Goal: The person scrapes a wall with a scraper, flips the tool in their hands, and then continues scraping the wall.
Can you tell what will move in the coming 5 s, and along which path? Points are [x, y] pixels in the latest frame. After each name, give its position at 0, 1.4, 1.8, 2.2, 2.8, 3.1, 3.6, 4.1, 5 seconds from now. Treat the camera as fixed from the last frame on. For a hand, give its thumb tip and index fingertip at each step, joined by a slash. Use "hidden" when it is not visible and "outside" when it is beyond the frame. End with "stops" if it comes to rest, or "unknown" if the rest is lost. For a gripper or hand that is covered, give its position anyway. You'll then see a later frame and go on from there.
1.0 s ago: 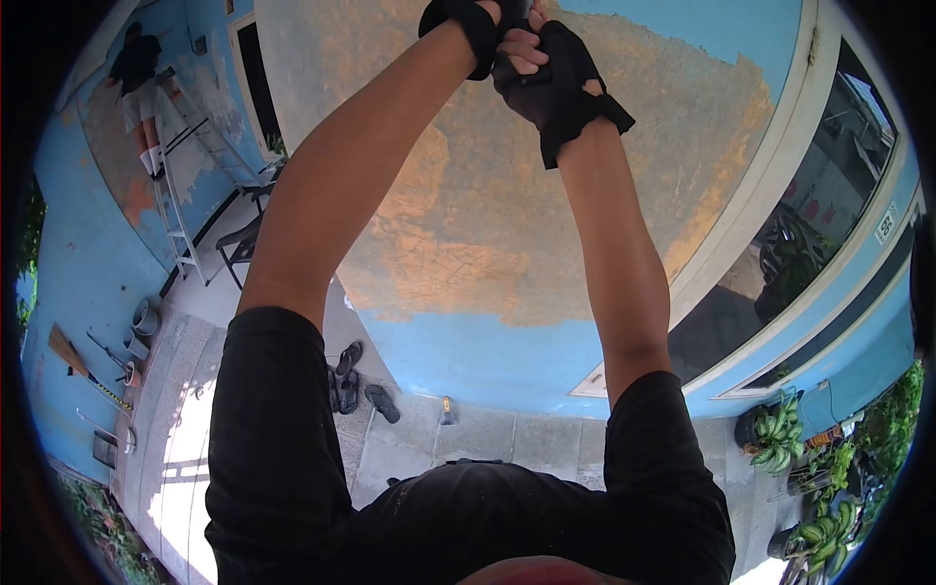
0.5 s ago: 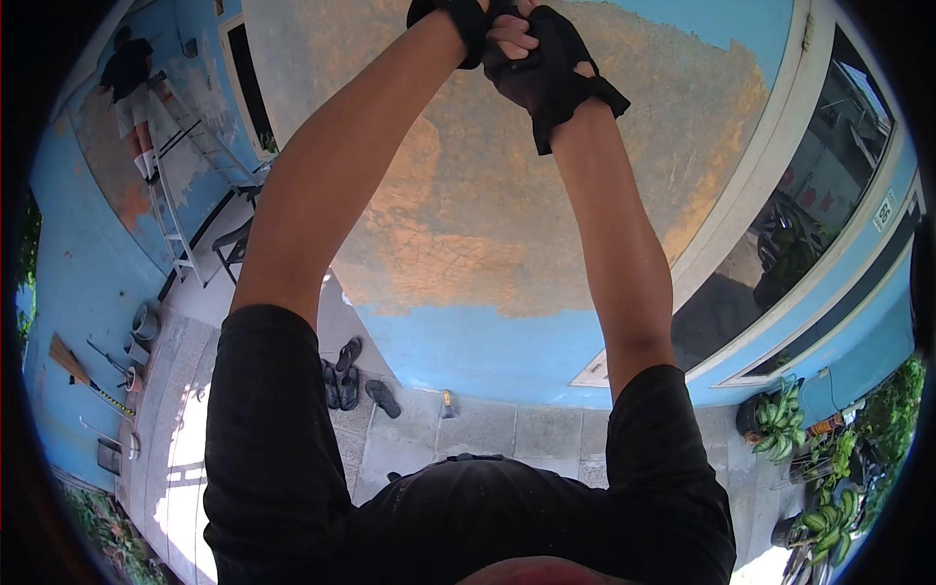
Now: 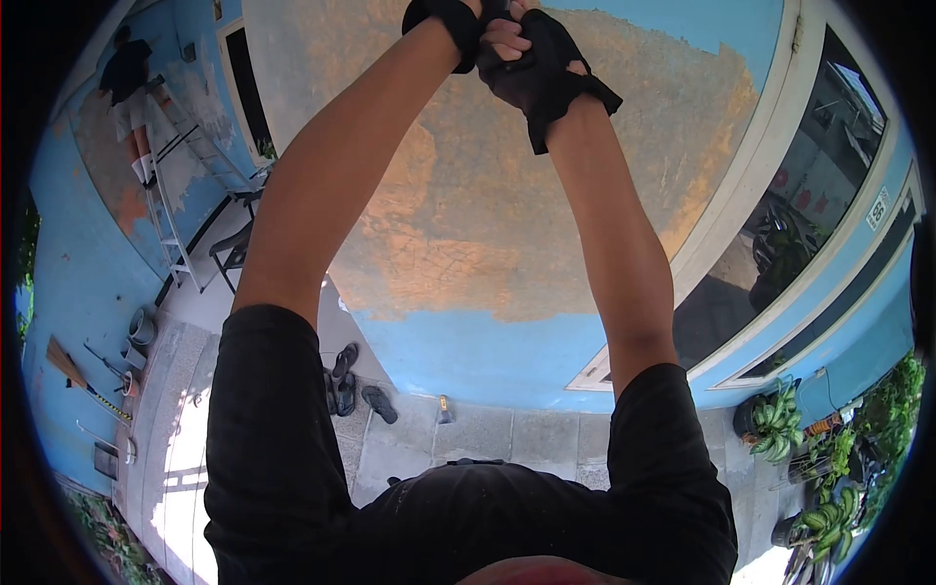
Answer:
metal scraper with black handle: hidden [486, 332] [521, 354] [499, 342] [501, 323] [485, 339] [558, 347] [603, 354] [554, 399]
left hand: outside/[509, 5] [483, 346]/[493, 343] [493, 360]/[483, 360] [458, 359]/[476, 374] [460, 362]/[501, 356] [465, 367]/[501, 357] [510, 383]/[552, 376] [535, 399]/[570, 383] [557, 395]/[577, 400]
right hand: [514, 4]/[519, 10] [476, 352]/[485, 331] [520, 360]/[521, 351] [486, 361]/[503, 338] [496, 348]/[506, 325] [486, 364]/[494, 341] [559, 368]/[561, 353] [596, 374]/[604, 355] [571, 420]/[559, 422]

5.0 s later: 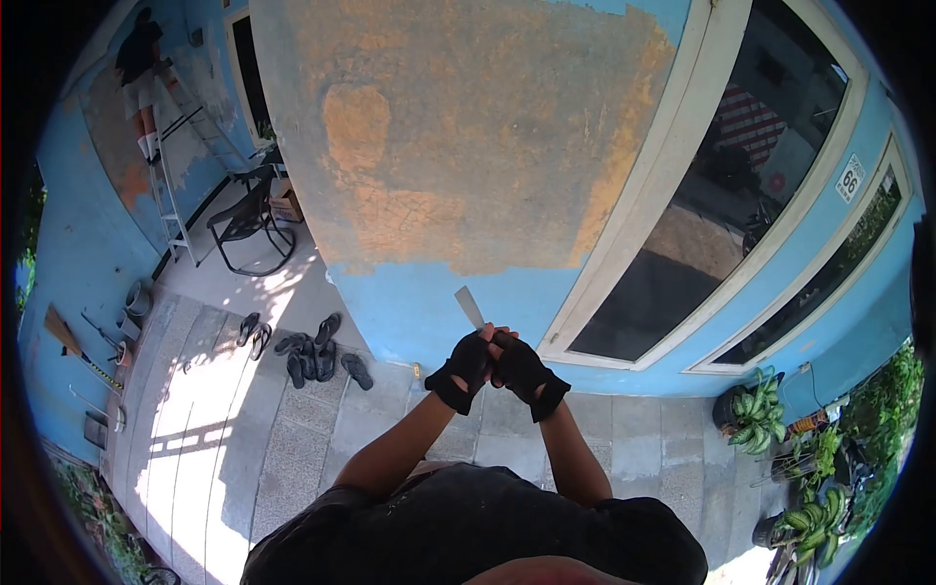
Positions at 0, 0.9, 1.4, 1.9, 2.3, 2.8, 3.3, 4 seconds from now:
metal scraper with black handle: [480, 322] [452, 303] [482, 321] [459, 320] [468, 262] [453, 133] [449, 8] [454, 9]
left hand: [484, 320]/[507, 330] [457, 297]/[469, 312] [483, 314]/[494, 336] [461, 313]/[476, 327] [474, 260]/[493, 257] [452, 112]/[475, 122] outside/[469, 6] outside/[467, 4]
right hand: [492, 340]/[483, 343] [595, 326]/[533, 306] [561, 323]/[516, 315] [515, 323]/[505, 320] [476, 290]/[471, 286] [469, 143]/[462, 151] [462, 16]/[457, 5] [456, 13]/[454, 5]

